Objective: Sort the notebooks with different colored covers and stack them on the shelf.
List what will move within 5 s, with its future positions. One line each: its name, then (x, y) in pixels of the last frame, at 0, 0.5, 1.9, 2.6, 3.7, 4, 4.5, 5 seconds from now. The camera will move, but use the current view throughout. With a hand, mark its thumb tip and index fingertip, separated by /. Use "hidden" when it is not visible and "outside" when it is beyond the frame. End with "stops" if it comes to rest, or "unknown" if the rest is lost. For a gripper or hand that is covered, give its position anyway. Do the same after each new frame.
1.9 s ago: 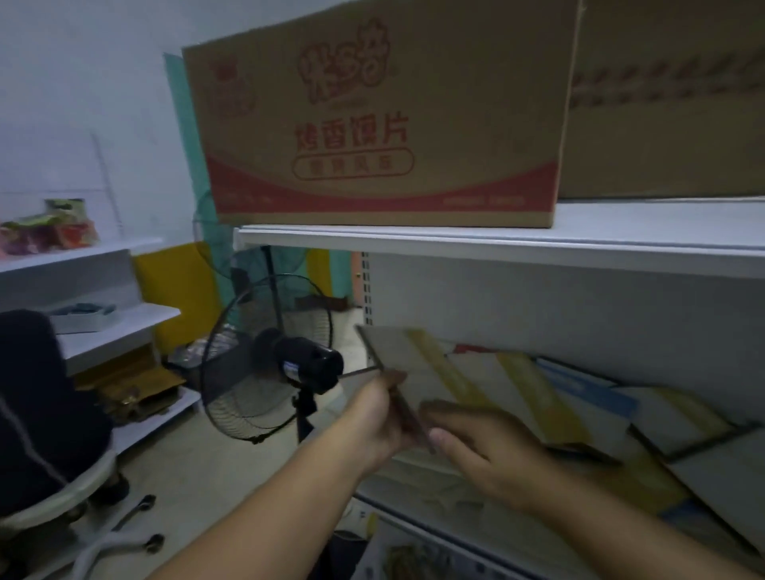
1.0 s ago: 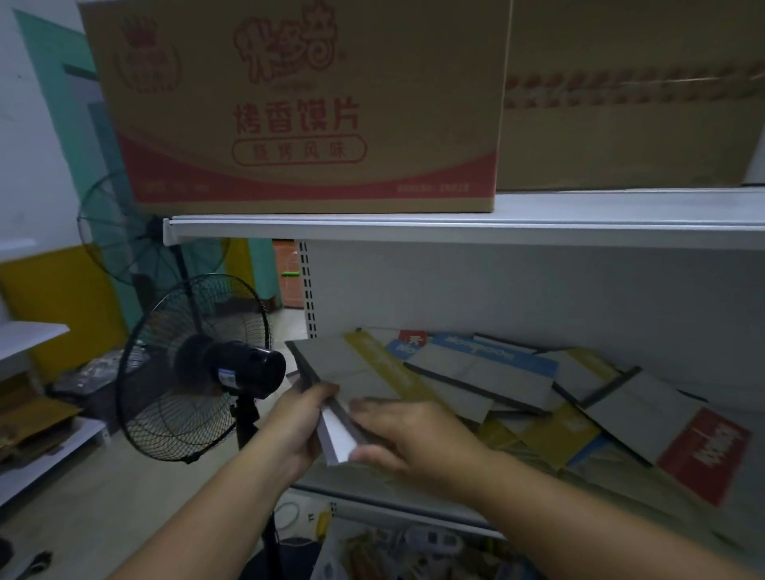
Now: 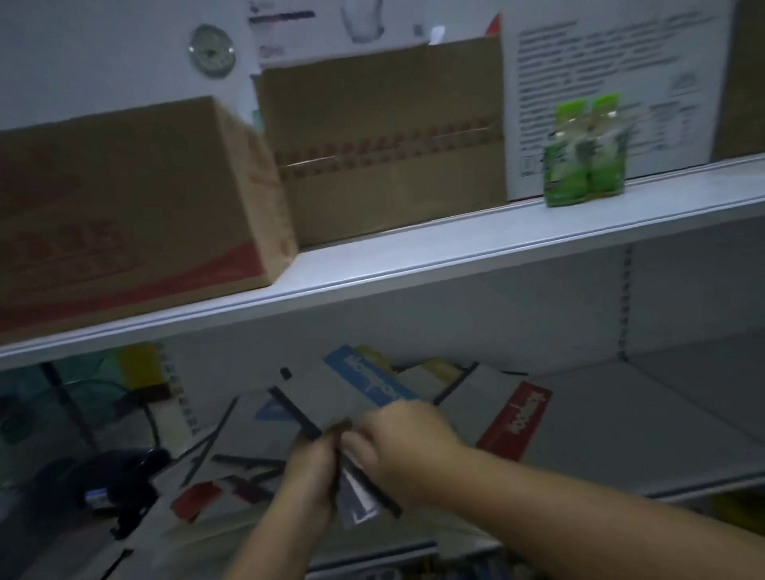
yellow-striped notebook: (359, 514) outside hidden hidden hidden hidden hidden hidden
yellow-striped notebook: (356, 496) outside hidden hidden hidden hidden hidden hidden
blue-striped notebook: (344, 401) outside outside outside hidden hidden hidden hidden
red-striped notebook: (496, 413) (496, 413) (496, 413) (496, 413) (496, 413) (496, 413) (497, 418) (414, 354)
yellow-striped notebook: (430, 378) (430, 378) (430, 378) (430, 378) (430, 378) (430, 378) (430, 378) (474, 407)
left hand: (351, 423)/(358, 417) (734, 412)/(725, 422) outside outside (598, 359)/(564, 363) (493, 440)/(443, 429) (475, 398)/(439, 376) (416, 353)/(402, 349)
right hand: (345, 427)/(363, 426) outside outside outside (702, 349)/(665, 323) (576, 440)/(530, 407) (478, 375)/(459, 364) (481, 354)/(487, 354)

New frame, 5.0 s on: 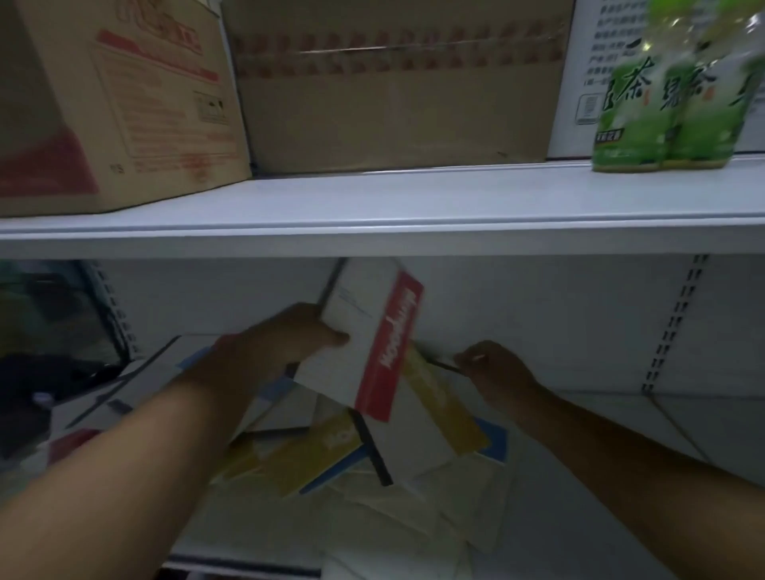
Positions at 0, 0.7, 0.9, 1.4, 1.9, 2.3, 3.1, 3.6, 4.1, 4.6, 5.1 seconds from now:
red-striped notebook: (361, 335) (172, 367) (154, 301) (131, 338) (136, 323) hidden hidden hidden hidden hidden hidden
yellow-striped notebook: (424, 413) (255, 373) (155, 380) (126, 422) (136, 409) (331, 374) outside hidden hidden hidden hidden
blue-striped notebook: (233, 396) (230, 399) (229, 400) (264, 390) (287, 370) (437, 342) outside outside outside outside outside
left hand: (355, 337)/(347, 326) (168, 358)/(181, 358) (80, 388)/(95, 367) (41, 431)/(51, 406) (55, 417)/(67, 393) (303, 374)/(303, 354) outside outside outside outside outside
right hand: (446, 353)/(457, 354) (260, 368)/(265, 366) (230, 371)/(232, 393) (260, 387)/(298, 365) (328, 363)/(338, 351) (458, 391)/(473, 363) outside unknown

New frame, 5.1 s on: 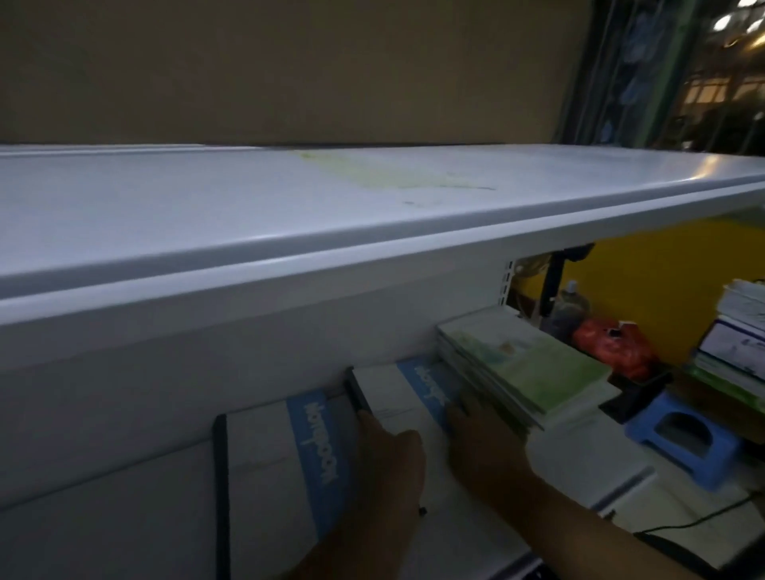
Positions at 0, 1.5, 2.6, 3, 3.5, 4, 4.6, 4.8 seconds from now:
right hand: (457, 427)/(444, 396) outside unknown

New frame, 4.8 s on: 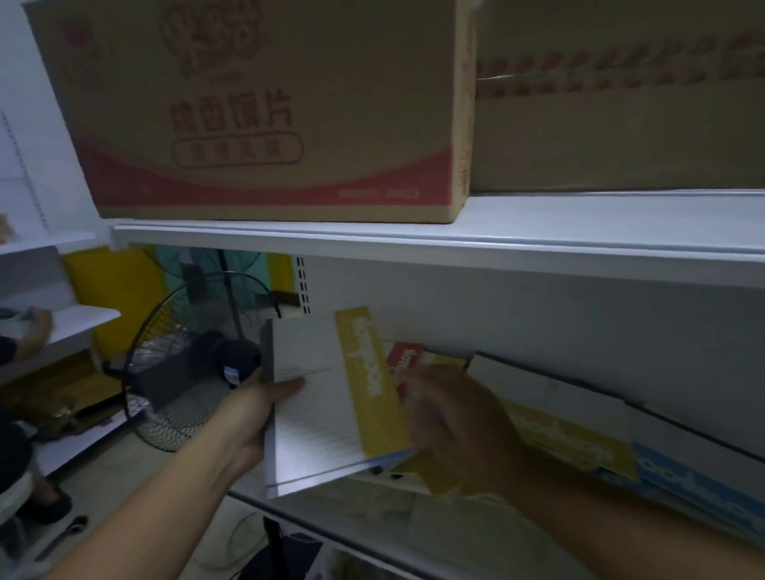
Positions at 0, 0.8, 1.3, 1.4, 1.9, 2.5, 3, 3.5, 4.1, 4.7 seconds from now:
blue-striped notebook: (347, 472) (245, 484) (333, 446) (394, 454) outside hidden hidden hidden hidden hidden
yellow-striped notebook: (337, 395) (279, 409) (355, 382) (391, 404) hidden hidden hidden hidden hidden hidden
red-striped notebook: (403, 362) (368, 382) (429, 346) (447, 363) outside hidden hidden hidden outside outside
left hand: (312, 383)/(311, 358) (245, 396)/(261, 374) (330, 340)/(338, 349) (390, 326)/(398, 343) outside unknown
right hand: (404, 394)/(396, 379) (348, 402)/(391, 388) (464, 355)/(465, 343) (499, 370)/(498, 361) outside unknown

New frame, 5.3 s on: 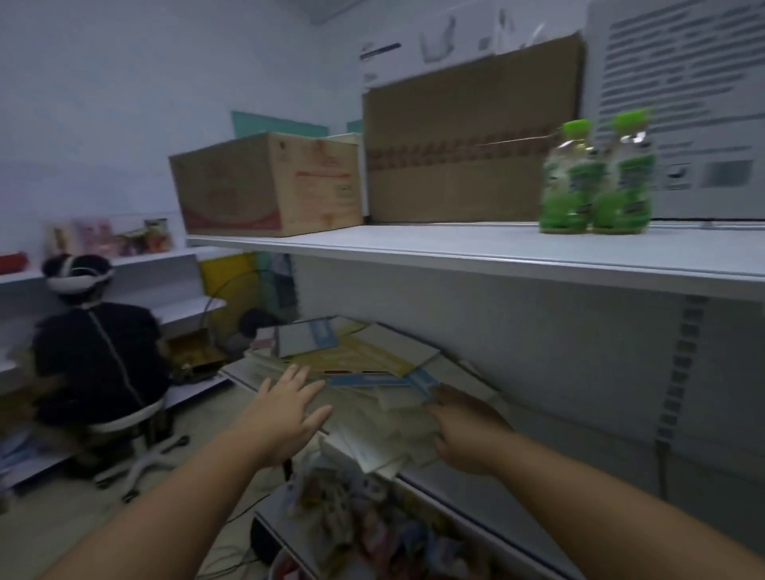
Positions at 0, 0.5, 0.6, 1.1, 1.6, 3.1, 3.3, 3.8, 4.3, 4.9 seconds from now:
blue-striped notebook: (306, 337) (306, 337) (306, 337) (309, 332) (305, 322) (222, 345) (225, 346) (304, 383) (426, 519) outside
yellow-striped notebook: (392, 348) (392, 348) (392, 348) (392, 348) (381, 345) (242, 315) (245, 320) (373, 328) (460, 505) hidden
yellow-striped notebook: hidden hidden hidden hidden hidden (270, 307) (251, 298) (294, 325) (460, 486) outside
left hand: (335, 402)/(328, 371) (284, 351)/(274, 330) (288, 354)/(282, 336) (287, 330)/(287, 328) (291, 324)/(297, 312) (219, 327)/(226, 317) (227, 326)/(229, 315) (304, 345)/(312, 329) (486, 446)/(500, 485) outside
right hand: (433, 426)/(424, 402) (343, 354)/(346, 348) (348, 346)/(352, 344) (320, 344)/(339, 339) (350, 349)/(372, 354) (297, 323)/(305, 325) (286, 315)/(292, 318) (338, 345)/(356, 338) (546, 547)/(542, 502) outside

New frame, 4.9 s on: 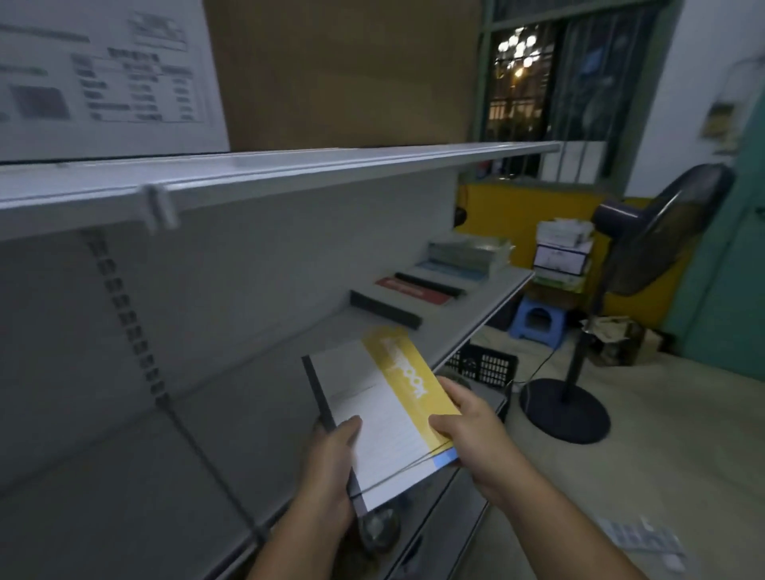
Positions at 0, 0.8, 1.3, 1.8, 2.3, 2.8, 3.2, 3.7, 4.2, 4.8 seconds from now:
blue-striped notebook: (406, 481) (486, 312) hidden hidden hidden hidden hidden hidden hidden hidden
yellow-striped notebook: (382, 407) (474, 268) (465, 251) (455, 258) (459, 253) hidden hidden hidden hidden hidden
left hand: (360, 420)/(354, 410) (452, 288)/(453, 285) (447, 266)/(427, 274) (450, 270)/(428, 279) (338, 287)/(312, 276) outside unknown
right hand: (430, 421)/(418, 378) (491, 288)/(480, 274) (476, 265)/(464, 258) (466, 273)/(460, 271) (394, 273)/(386, 284) outside outside unknown

